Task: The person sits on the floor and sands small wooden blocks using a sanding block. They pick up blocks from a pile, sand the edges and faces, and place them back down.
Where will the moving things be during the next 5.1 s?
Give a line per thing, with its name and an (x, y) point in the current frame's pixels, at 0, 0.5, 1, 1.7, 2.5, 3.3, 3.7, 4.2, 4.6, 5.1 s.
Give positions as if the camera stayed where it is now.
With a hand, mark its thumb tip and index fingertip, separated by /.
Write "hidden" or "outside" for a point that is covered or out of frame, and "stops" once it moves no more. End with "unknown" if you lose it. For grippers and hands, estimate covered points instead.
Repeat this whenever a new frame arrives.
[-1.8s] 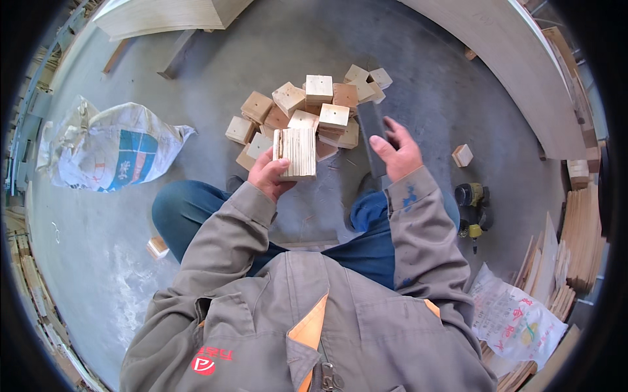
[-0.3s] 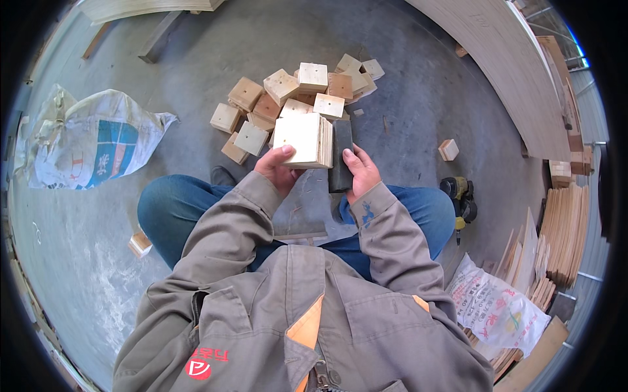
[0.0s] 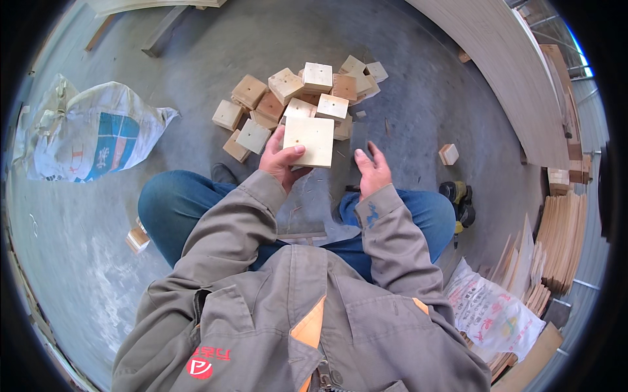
pale plywood block: (308, 142) (297, 139) (297, 140) (298, 143) (319, 156) (307, 150) stops
dark gray sanding block: (357, 153) (330, 151) (327, 165) (332, 147) (365, 128) (364, 151) (340, 163) (338, 165) (341, 159) (341, 184)
left hand: (299, 146)/(295, 128) (300, 150)/(275, 126) (297, 150)/(273, 129) (301, 154)/(280, 129) (309, 164)/(296, 133) (298, 159)/(283, 127) (285, 141)/(280, 130) (306, 155)/(288, 131) (311, 161)/(294, 133) (308, 159)/(292, 135)
right hand: (358, 151)/(363, 142) (322, 170)/(339, 140) (315, 185)/(331, 153) (325, 164)/(342, 135) (360, 131)/(376, 113) (361, 156)/(374, 135) (343, 164)/(345, 141) (338, 167)/(344, 146) (340, 160)/(351, 139) (339, 188)/(350, 165)

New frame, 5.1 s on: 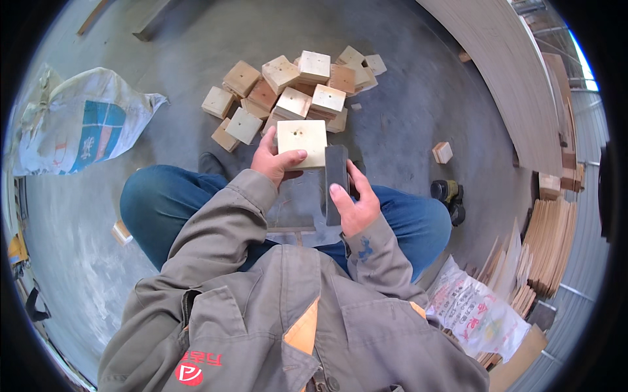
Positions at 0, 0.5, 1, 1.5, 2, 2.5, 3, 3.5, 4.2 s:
pale plywood block: (301, 144) (304, 144) (311, 152) (318, 153) (324, 160) (300, 144) stops
dark gray sanding block: (337, 182) (339, 176) (347, 145) (356, 139) (362, 152) (344, 163) (335, 164) (342, 158) (331, 156)
left hand: (304, 154)/(287, 127) (308, 155)/(291, 131) (313, 162)/(302, 132) (317, 165)/(287, 128) (318, 174)/(307, 131) (285, 137)/(283, 126) (295, 141)/(293, 133) (298, 146)/(289, 137) (301, 148)/(293, 141)
right hand: (335, 186)/(347, 162) (339, 177)/(348, 154) (346, 149)/(355, 131) (358, 142)/(367, 125) (373, 152)/(373, 137) (347, 167)/(349, 141) (340, 164)/(348, 144) (333, 177)/(351, 148) (324, 180)/(337, 149)

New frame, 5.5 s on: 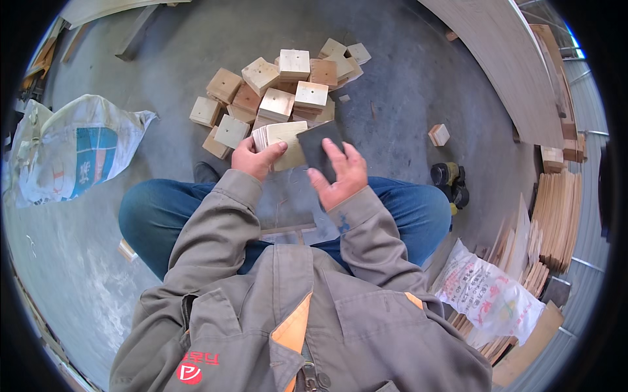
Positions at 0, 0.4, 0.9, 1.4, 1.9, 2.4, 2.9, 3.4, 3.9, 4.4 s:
pale plywood block: (281, 144) (287, 150) (302, 155) (293, 151) (286, 147) (286, 145) (289, 148) (307, 165) (290, 154) (302, 161)
dark gray sanding block: (322, 149) (323, 132) (343, 123) (329, 152) (324, 173) (326, 184) (327, 179) (358, 129) (325, 149) (351, 138)
left hand: (281, 144)/(270, 137) (285, 150)/(275, 143) (293, 151)/(289, 145) (287, 151)/(285, 144) (277, 145)/(280, 143) (275, 143)/(280, 142) (279, 146)/(282, 143) (298, 160)/(298, 151) (289, 153)/(283, 146) (294, 163)/(289, 137)
right hand: (313, 174)/(328, 142) (313, 147)/(329, 119) (337, 128)/(356, 105) (325, 156)/(341, 133) (322, 172)/(331, 150) (324, 181)/(332, 158) (329, 179)/(332, 159) (359, 125)/(363, 114) (319, 167)/(336, 137) (353, 139)/(359, 123)

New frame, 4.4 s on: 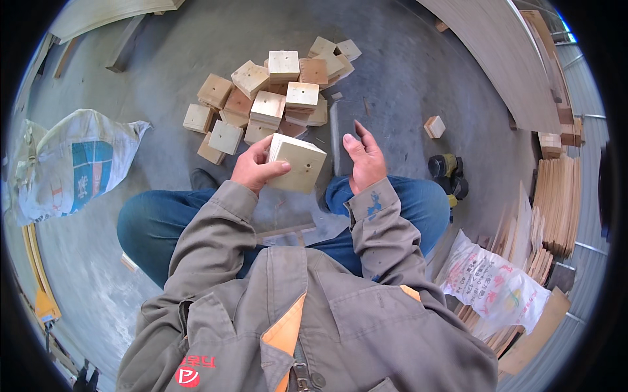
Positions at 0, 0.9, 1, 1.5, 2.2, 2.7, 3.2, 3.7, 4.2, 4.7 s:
pale plywood block: (295, 163) (271, 152) (275, 149) (285, 150) (294, 152) (291, 150) (295, 149) (278, 138) (293, 146) (298, 162)
dark gray sanding block: (343, 136) (316, 160) (323, 155) (323, 148) (331, 145) (331, 146) (330, 144) (316, 158) (328, 145) (335, 136)
left hand: (287, 165)/(281, 139) (256, 142)/(264, 134) (255, 141)/(265, 133) (258, 137)/(275, 130) (289, 161)/(287, 136) (266, 143)/(282, 142) (271, 145)/(280, 144) (272, 149)/(273, 143) (285, 157)/(286, 148) (291, 170)/(292, 155)
right hand: (346, 138)/(351, 121) (323, 160)/(320, 133) (331, 153)/(328, 129) (333, 143)/(326, 130) (342, 137)/(331, 127) (339, 139)/(333, 130) (334, 138)/(331, 128) (315, 160)/(323, 139) (330, 143)/(333, 127) (340, 134)/(342, 120)

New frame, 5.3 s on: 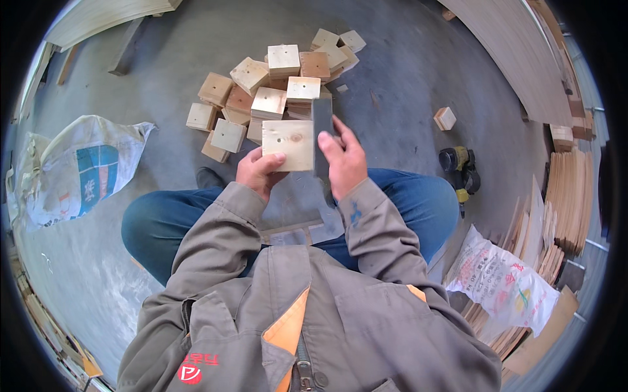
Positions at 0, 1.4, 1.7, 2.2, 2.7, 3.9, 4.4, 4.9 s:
pale plywood block: (287, 145) (299, 157) (264, 135) (293, 155) (253, 148) (279, 153) stops
dark gray sanding block: (322, 136) (336, 128) (301, 159) (344, 126) (300, 143) (308, 147) (308, 156) (305, 180)
left hand: (280, 155)/(283, 145) (288, 163)/(291, 153) (258, 144)/(261, 139) (282, 164)/(287, 141) (233, 143)/(246, 128) (264, 155)/(274, 150) (268, 152)/(280, 150) (266, 151)/(283, 149)
right hand: (324, 135)/(330, 118) (335, 127)/(338, 114) (301, 159)/(307, 139) (352, 121)/(351, 111) (304, 141)/(303, 120) (302, 148)/(311, 127) (303, 159)/(317, 131) (303, 188)/(317, 153)

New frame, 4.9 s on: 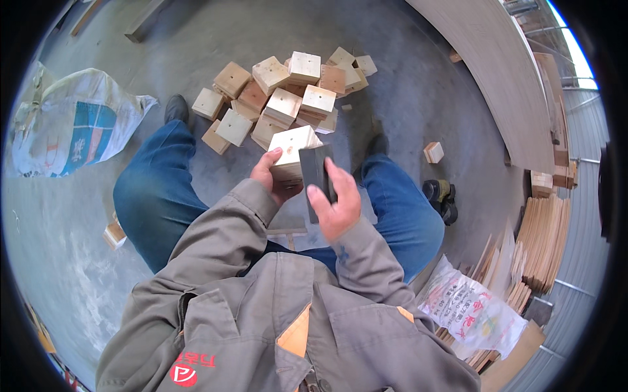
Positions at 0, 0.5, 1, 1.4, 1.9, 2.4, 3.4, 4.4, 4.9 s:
pale plywood block: (291, 154) (290, 152) (308, 161) (286, 153) (297, 154) (299, 156) (294, 167) (297, 172) (298, 174)
dark gray sanding block: (316, 181) (312, 192) (359, 151) (315, 172) (347, 172) (354, 152) (338, 172) (355, 182) (337, 180)
left hand: (278, 149)/(291, 151) (274, 146)/(287, 148) (289, 154)/(299, 154) (274, 146)/(287, 149) (276, 148)/(291, 147) (277, 151)/(293, 147) (280, 161)/(296, 150) (282, 164)/(298, 152) (285, 168)/(299, 152)
right hand: (314, 188)/(332, 158) (309, 200)/(327, 170) (360, 146)/(367, 135) (312, 184)/(331, 154) (341, 169)/(357, 148) (348, 152)/(364, 140) (343, 171)/(346, 152) (355, 176)/(352, 159) (341, 179)/(338, 164)

